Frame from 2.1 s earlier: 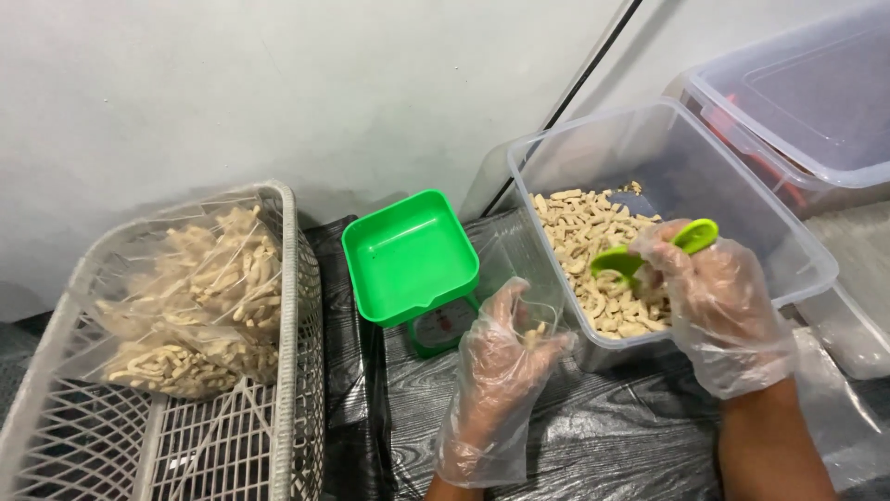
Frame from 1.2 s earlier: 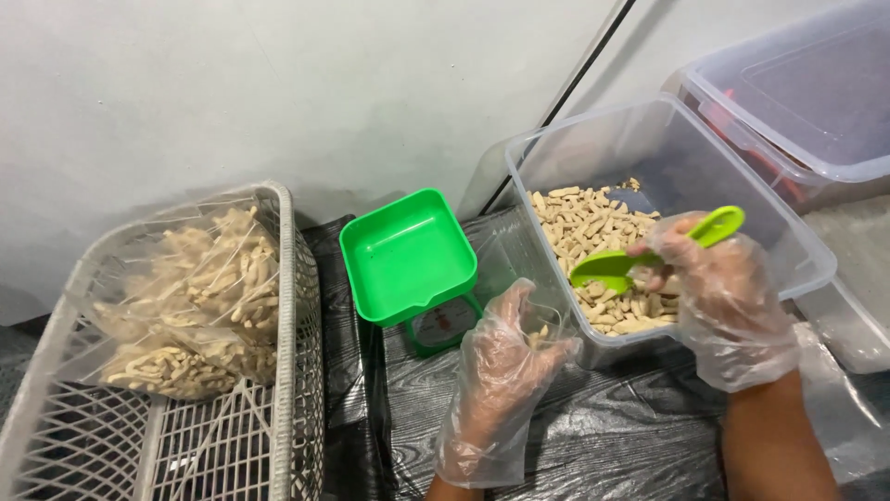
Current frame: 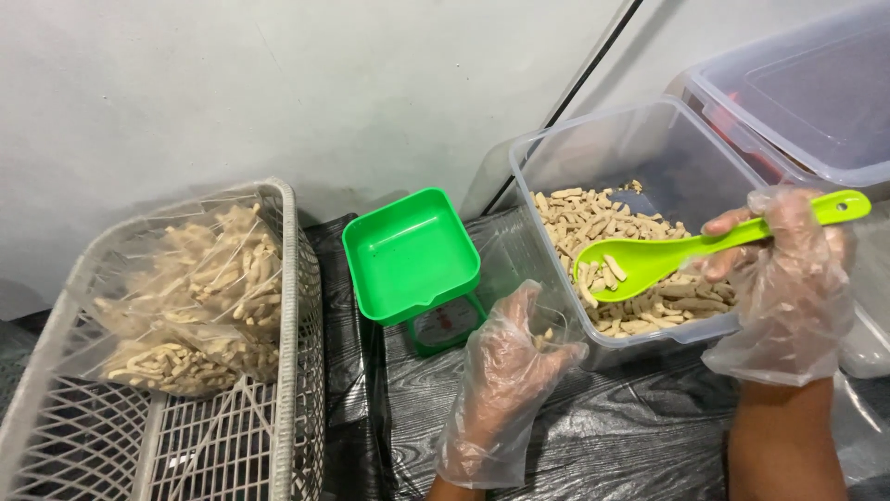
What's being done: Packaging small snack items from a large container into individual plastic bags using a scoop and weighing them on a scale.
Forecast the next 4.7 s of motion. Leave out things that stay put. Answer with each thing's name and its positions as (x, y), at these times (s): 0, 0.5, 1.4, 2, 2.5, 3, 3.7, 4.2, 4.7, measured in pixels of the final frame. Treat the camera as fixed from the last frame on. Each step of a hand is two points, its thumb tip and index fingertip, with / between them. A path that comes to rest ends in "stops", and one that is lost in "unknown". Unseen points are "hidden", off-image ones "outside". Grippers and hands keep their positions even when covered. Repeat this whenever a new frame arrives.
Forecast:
lime green plastic scoop: (702, 246) (663, 308) (665, 259) (682, 246) (701, 270) (689, 273) (684, 256) (681, 257) (700, 247)
left hand: (583, 347)/(534, 284) (590, 336)/(553, 280) (580, 344)/(536, 285) stops
right hand: (773, 190)/(750, 210) (705, 346)/(695, 326) (677, 220)/(661, 254) (738, 202)/(717, 205) (777, 261)/(758, 255) (730, 304)/(704, 292) (699, 213)/(695, 239) (712, 196)/(702, 214) (761, 182)/(745, 205)

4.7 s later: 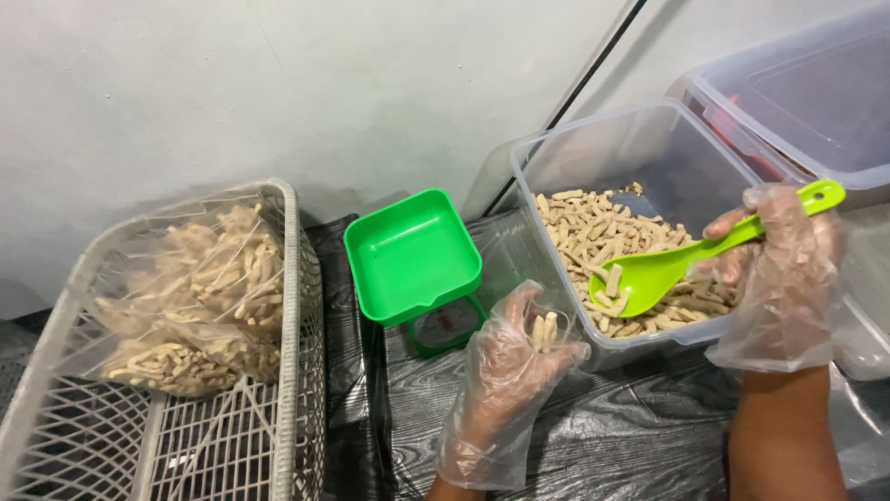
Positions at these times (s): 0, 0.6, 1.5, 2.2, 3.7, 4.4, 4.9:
lime green plastic scoop: (702, 250) (691, 280) (658, 251) (680, 259) (640, 343) (624, 271) (620, 284)
clear plastic bag of snacks: (547, 330) (548, 329) (530, 323) (538, 326) (548, 312) (530, 321) (520, 371)
left hand: (581, 350)/(538, 288) (588, 348)/(546, 282) (568, 337)/(526, 282) (578, 340)/(537, 283) (566, 319)/(524, 274) (570, 343)/(519, 282) (560, 385)/(509, 325)
right hand: (763, 187)/(748, 209) (746, 261)/(743, 270) (666, 230)/(647, 253) (715, 203)/(710, 216) (658, 397)/(670, 365) (608, 305)/(603, 291) (522, 422)/(527, 377)

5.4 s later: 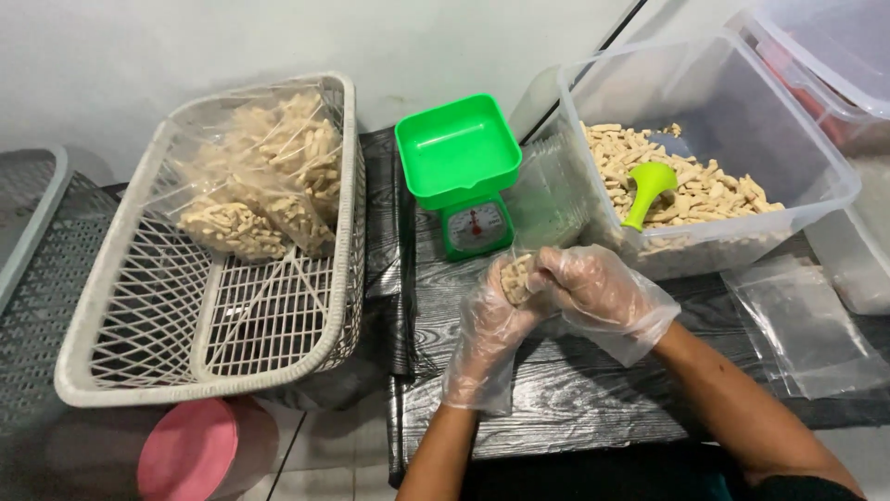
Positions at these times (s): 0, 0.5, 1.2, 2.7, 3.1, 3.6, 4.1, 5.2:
clear plastic bag of snacks: (519, 278) (514, 272) (500, 278) (485, 278) (473, 281) (488, 273) (493, 278) (485, 289)
left hand: (548, 292)/(526, 259) (498, 303)/(474, 281) (470, 312)/(457, 306) (480, 313)/(456, 301) (507, 296)/(480, 260) (522, 290)/(494, 248) (532, 297)/(495, 246) (508, 314)/(486, 273)
right hand: (531, 285)/(532, 279) (538, 249)/(554, 258) (529, 246)/(541, 257) (496, 276)/(502, 277) (475, 266)/(479, 255) (492, 301)/(488, 257) (492, 297)/(493, 252) (497, 309)/(488, 263)

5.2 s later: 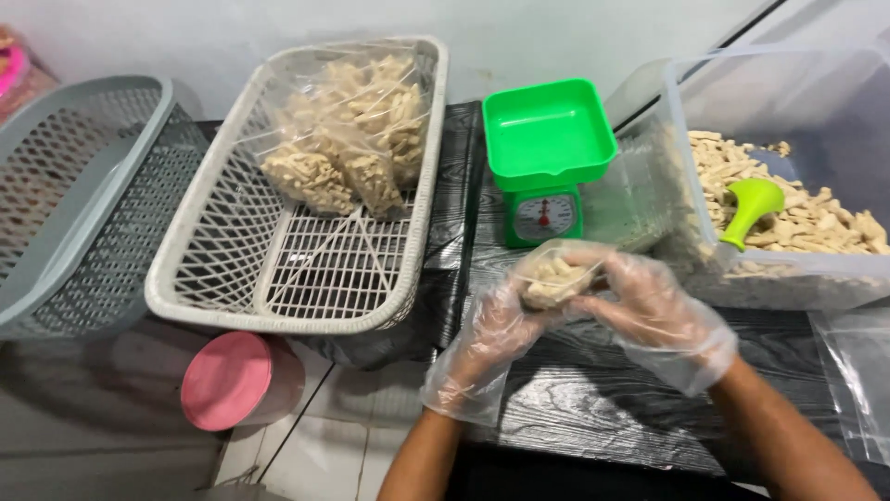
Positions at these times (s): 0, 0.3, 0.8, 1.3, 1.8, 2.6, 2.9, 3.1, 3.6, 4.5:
clear plastic bag of snacks: (556, 278) (516, 244) (551, 210) (551, 79) (546, 98) (544, 100) (554, 95) (564, 123) (553, 281) (494, 228)
left hand: (580, 308)/(562, 262) (534, 295)/(523, 240) (574, 244)/(556, 184) (576, 96)/(550, 62) (554, 115)/(519, 61) (560, 85)/(518, 37) (567, 66)/(542, 33) (569, 86)/(567, 58) (541, 263)/(544, 261) (429, 209)/(431, 196)
right hand: (563, 301)/(562, 253) (542, 277)/(540, 216) (582, 210)/(575, 190) (588, 59)/(581, 56) (599, 88)/(584, 56) (586, 70)/(583, 20) (586, 45)/(581, 33) (609, 60)/(612, 61) (579, 255)/(586, 255) (527, 178)/(533, 179)

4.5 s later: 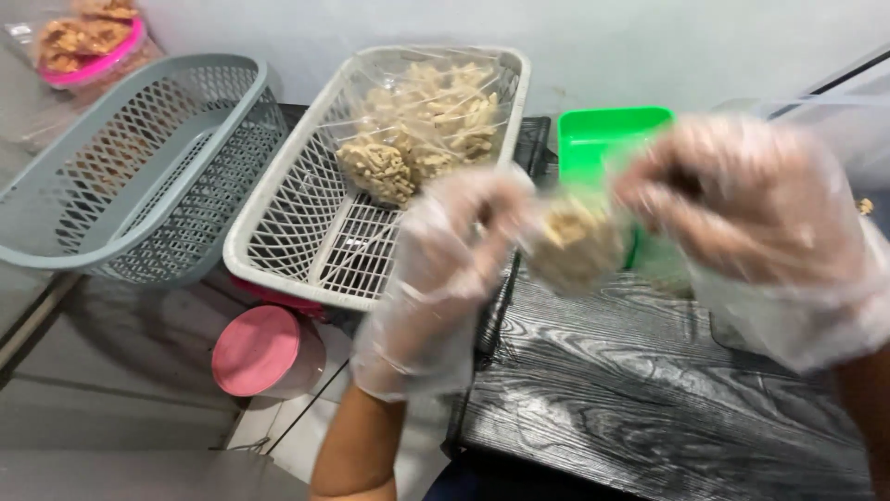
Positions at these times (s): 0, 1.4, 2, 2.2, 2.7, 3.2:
clear plastic bag of snacks: (573, 239) (369, 168) stops
empty clear plastic bag: hidden hidden hidden hidden (696, 229) (675, 269)
left hand: (530, 211)/(532, 198) (366, 239)/(361, 209) (635, 320)/(639, 273) (677, 310)/(695, 268) (680, 292)/(699, 257) (662, 291)/(658, 297)
right hand: (625, 194)/(626, 196) (466, 215)/(453, 204) (661, 351)/(653, 331) (677, 362)/(670, 340) (686, 367)/(671, 352) (691, 349)/(687, 322)

